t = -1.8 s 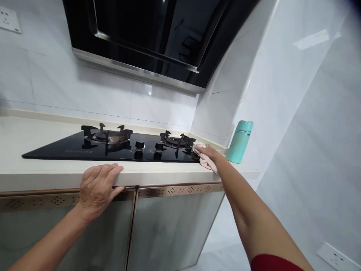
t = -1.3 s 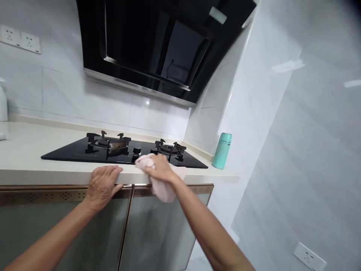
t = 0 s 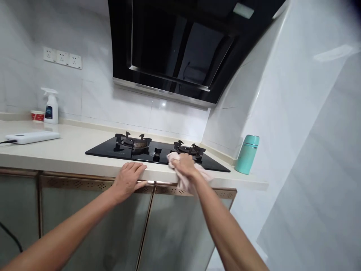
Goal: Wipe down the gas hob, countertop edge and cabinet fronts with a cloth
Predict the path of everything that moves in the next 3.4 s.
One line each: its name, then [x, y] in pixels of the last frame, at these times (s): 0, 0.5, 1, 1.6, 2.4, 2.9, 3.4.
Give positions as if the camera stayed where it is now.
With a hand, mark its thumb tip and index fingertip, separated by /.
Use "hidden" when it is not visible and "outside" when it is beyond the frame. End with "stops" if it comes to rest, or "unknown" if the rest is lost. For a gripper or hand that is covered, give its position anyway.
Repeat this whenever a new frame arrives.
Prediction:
pink cloth: [185, 173] [127, 169] [206, 179] [227, 181] [154, 169] [192, 177] [211, 175]
left hand: [143, 178]/[144, 168] [107, 146]/[105, 150] [116, 154]/[111, 154] [115, 152]/[111, 153] [113, 151]/[110, 153] [111, 150]/[107, 152] [113, 149]/[109, 149]
right hand: [171, 160]/[176, 161] [105, 170]/[113, 158] [199, 169]/[203, 170] [227, 166]/[232, 169] [140, 172]/[151, 160] [186, 178]/[192, 168] [212, 164]/[214, 168]

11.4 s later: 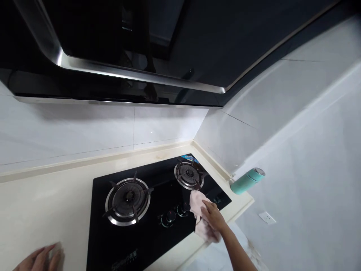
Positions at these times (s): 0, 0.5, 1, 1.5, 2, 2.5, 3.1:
pink cloth: [202, 215] [183, 199] [164, 175] [148, 176] [159, 203] [162, 202] [173, 201]
right hand: [203, 207]/[201, 202] [178, 192]/[176, 187] [164, 166]/[167, 163] [143, 172]/[142, 168] [162, 212]/[159, 191] [163, 211]/[160, 196] [181, 218]/[170, 203]

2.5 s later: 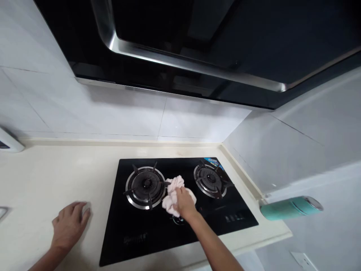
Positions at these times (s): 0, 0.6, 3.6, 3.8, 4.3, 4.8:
pink cloth: [176, 196] [187, 199] [218, 218] [204, 224] [163, 243] [195, 248]
right hand: [176, 205]/[176, 190] [193, 218]/[185, 199] [212, 214]/[216, 208] [201, 223]/[205, 218] [159, 243]/[163, 229] [212, 252]/[204, 234]

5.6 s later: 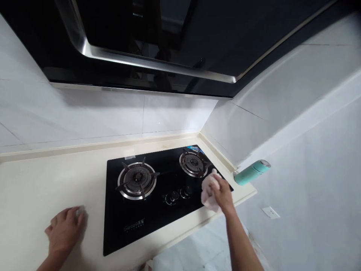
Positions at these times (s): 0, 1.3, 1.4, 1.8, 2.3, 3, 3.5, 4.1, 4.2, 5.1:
pink cloth: [210, 190] [191, 181] [190, 180] [165, 170] [168, 162] [156, 165] [120, 165] [103, 195] [101, 205] [177, 179]
left hand: [80, 213]/[79, 209] [80, 214]/[78, 210] [81, 214]/[78, 210] [80, 215]/[78, 212] [81, 217]/[79, 213] [81, 220]/[81, 214] [82, 221]/[82, 215] [81, 219]/[80, 214] stops
right hand: [212, 184]/[212, 176] [190, 180]/[194, 179] [190, 180]/[194, 179] [164, 170]/[168, 166] [164, 160]/[166, 154] [154, 161]/[154, 158] [113, 169]/[117, 163] [96, 217]/[96, 213] [98, 229]/[96, 223] [175, 179]/[178, 172]

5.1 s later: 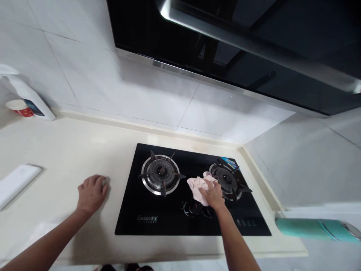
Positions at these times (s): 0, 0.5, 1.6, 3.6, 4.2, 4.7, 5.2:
pink cloth: [202, 187] [191, 175] [175, 210] [153, 243] [152, 231] [190, 209] [197, 175]
left hand: [106, 184]/[106, 179] [106, 185]/[106, 180] [108, 186]/[109, 181] [77, 221]/[83, 216] stops
right hand: [201, 186]/[205, 180] [190, 175]/[193, 163] [170, 209]/[177, 208] [163, 237]/[160, 225] [130, 224]/[140, 214] [204, 206]/[202, 197] [190, 169]/[192, 168]

